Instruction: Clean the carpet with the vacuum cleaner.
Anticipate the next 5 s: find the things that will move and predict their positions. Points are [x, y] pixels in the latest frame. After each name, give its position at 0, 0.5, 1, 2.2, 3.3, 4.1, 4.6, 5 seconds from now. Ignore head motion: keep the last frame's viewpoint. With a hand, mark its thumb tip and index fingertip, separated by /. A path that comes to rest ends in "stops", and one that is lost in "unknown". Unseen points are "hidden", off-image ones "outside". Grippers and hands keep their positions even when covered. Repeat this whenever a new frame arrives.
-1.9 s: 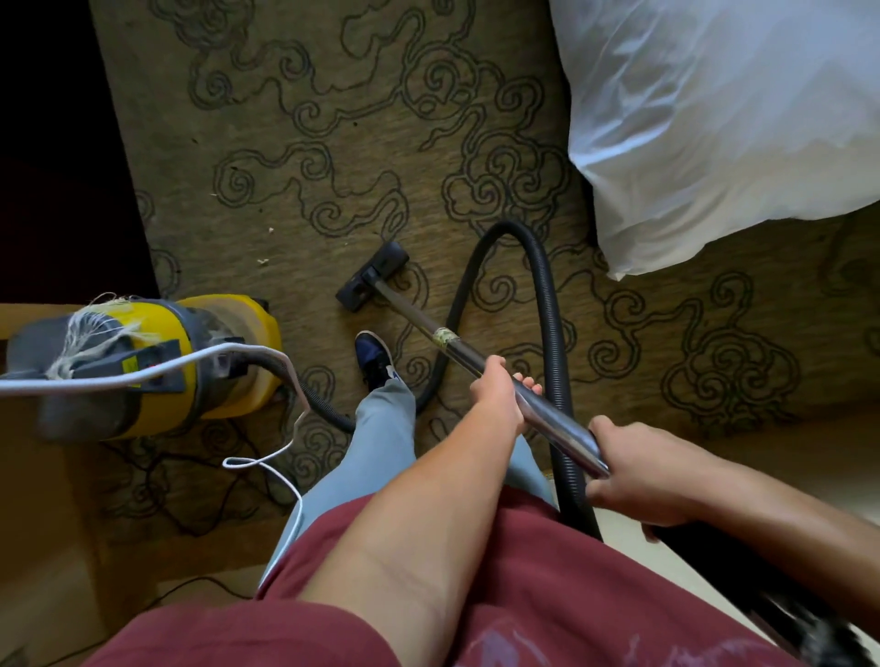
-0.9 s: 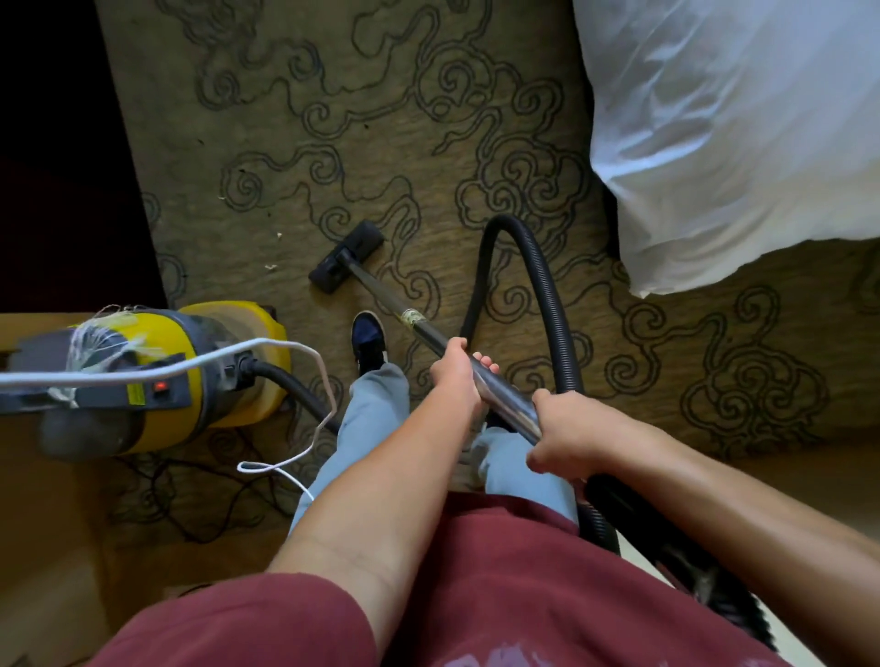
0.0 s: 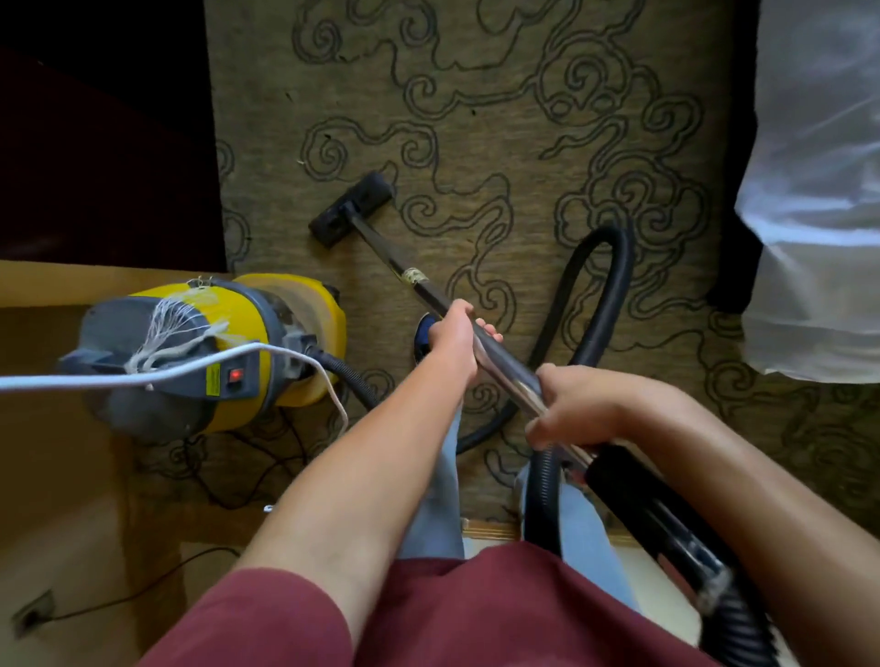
metal vacuum wand with black floor head and hose: [435, 298] [308, 186] [245, 138] [374, 272] [330, 176] [612, 254] [624, 360] [591, 422]
left hand: [480, 312]/[478, 319] [356, 212]/[351, 216] [300, 167]/[294, 172] [424, 281]/[427, 290] [390, 199]/[388, 206] [647, 276]/[654, 295] [663, 364]/[668, 384] [636, 413]/[642, 431]
right hand: [531, 440]/[541, 405] [358, 289]/[375, 280] [283, 224]/[272, 185] [462, 379]/[419, 309] [392, 274]/[368, 209] [687, 413]/[665, 313] [736, 570]/[686, 435] [741, 666]/[660, 503]

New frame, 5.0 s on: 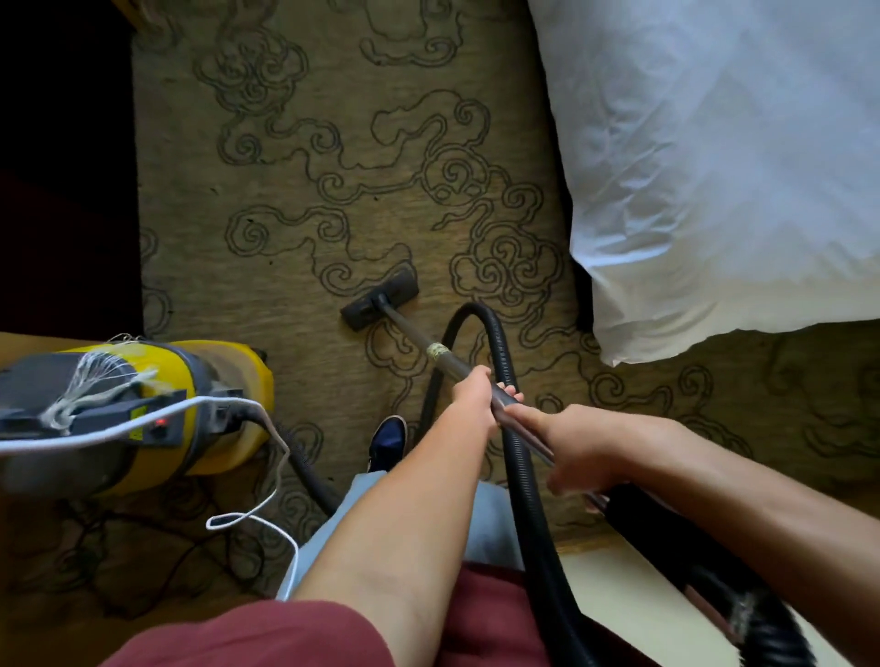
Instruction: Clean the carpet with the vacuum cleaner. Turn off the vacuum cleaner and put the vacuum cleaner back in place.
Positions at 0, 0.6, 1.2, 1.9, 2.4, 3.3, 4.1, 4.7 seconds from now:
metal vacuum wand with black floor head and hose: [458, 370] [526, 399] [601, 360] [452, 212] [365, 194] [311, 193] [305, 217] [298, 221]
left hand: [497, 372]/[504, 385] [556, 388]/[571, 401] [622, 350]/[634, 364] [473, 224]/[475, 242] [386, 214]/[384, 235] [164, 356]/[110, 343] [159, 418]/[105, 404] [166, 424]/[103, 403]
right hand: [553, 483]/[499, 401] [681, 481]/[586, 418] [788, 468]/[678, 386] [514, 283]/[481, 234] [398, 262]/[387, 215] [350, 265]/[339, 216] [346, 284]/[334, 236] [334, 288]/[325, 240]

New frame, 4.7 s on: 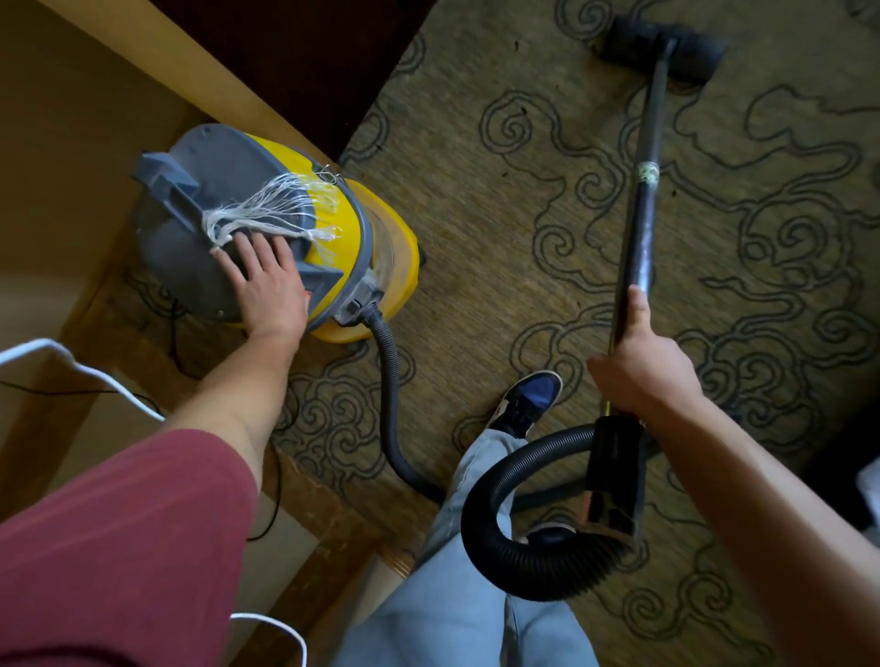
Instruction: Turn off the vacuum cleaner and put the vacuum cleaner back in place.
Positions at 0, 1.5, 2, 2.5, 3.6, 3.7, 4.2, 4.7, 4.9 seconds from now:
metal vacuum wand with black floor head and hose: [639, 234] [772, 105] outside hidden outside outside outside outside outside
left hand: [304, 311]/[267, 249] [540, 194]/[526, 153] outside unknown
right hand: [601, 357]/[644, 281] [740, 257]/[717, 204] unknown

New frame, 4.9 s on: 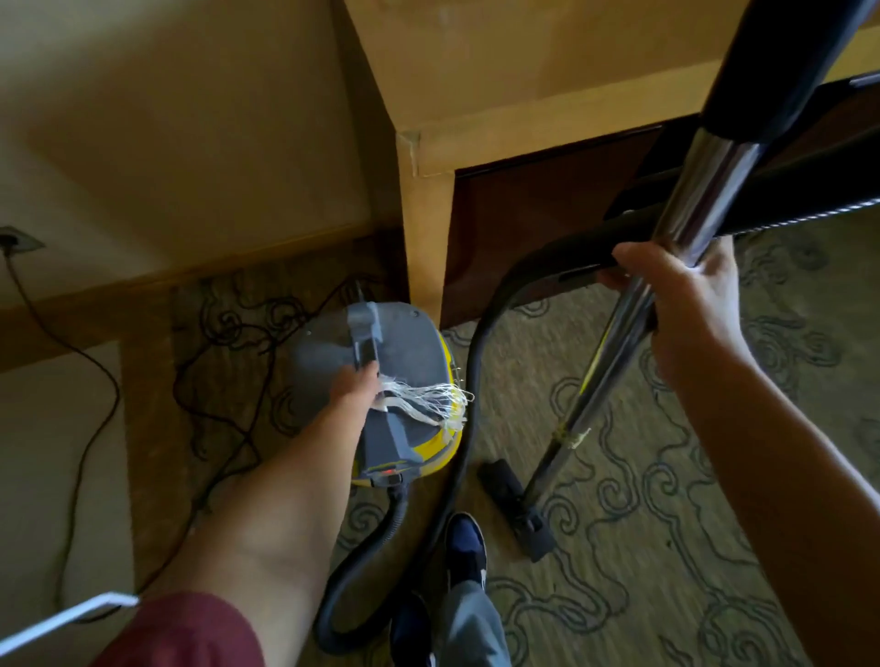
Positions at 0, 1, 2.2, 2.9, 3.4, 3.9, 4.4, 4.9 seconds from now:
metal vacuum wand with black floor head and hose: [628, 323] [524, 190] outside outside outside outside outside outside
yellow and grey vacuum canister: [378, 396] [327, 416] [164, 323] [180, 320] [177, 319] [192, 322] stops
left hand: [376, 364]/[368, 381] [283, 349]/[303, 384] [61, 242]/[95, 268] [101, 234]/[131, 270] [105, 240]/[108, 277] [128, 203]/[103, 202] [29, 42]/[16, 55] outside
right hand: [619, 248]/[662, 228] [491, 121]/[514, 114] outside outside outside outside outside outside

